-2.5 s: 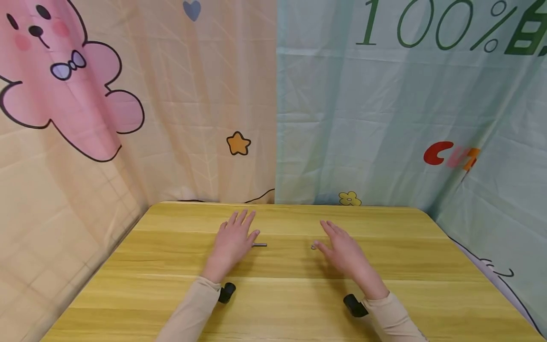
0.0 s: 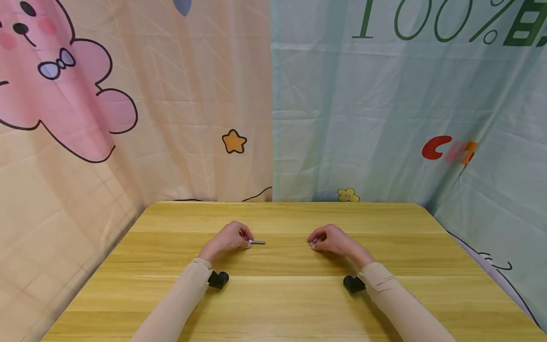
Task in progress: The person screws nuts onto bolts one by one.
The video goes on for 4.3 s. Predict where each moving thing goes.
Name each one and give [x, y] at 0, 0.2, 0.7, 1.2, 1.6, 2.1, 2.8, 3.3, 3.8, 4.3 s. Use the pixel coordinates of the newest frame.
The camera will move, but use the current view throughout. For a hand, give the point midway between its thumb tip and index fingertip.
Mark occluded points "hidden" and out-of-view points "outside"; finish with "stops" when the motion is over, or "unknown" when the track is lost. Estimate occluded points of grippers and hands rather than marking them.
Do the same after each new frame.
silver metal bolt: [256, 242] [257, 242] [256, 242] [256, 242] [259, 236] [261, 230] [263, 226] [264, 222] [266, 217] [269, 216]
small silver hex nut: [311, 244] [311, 244] [311, 244] [311, 243] [311, 242] [311, 241] [310, 231] [307, 224] [304, 219] [303, 216]
left hand: [249, 244] [249, 244] [248, 245] [247, 246] [250, 239] [253, 234] [255, 229] [256, 225] [258, 220] [261, 218]
right hand: [309, 246] [308, 246] [308, 246] [309, 245] [309, 244] [309, 244] [307, 235] [305, 226] [301, 221] [300, 218]

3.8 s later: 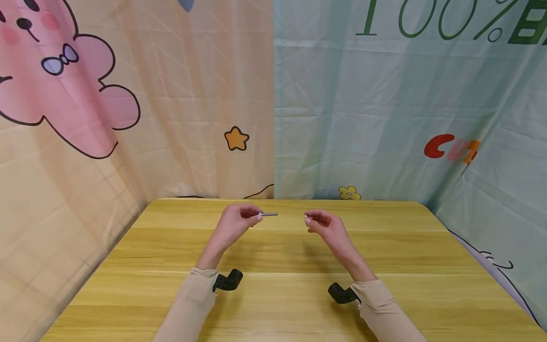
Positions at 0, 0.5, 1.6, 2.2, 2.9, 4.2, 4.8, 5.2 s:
silver metal bolt: [268, 215] [271, 214] [279, 210] [283, 212] stops
small silver hex nut: [306, 217] [305, 214] [296, 211] [293, 212] [290, 216] stops
left hand: [260, 217] [263, 215] [271, 212] [275, 214] stops
right hand: [303, 219] [302, 216] [294, 213] [291, 214] [287, 218] stops

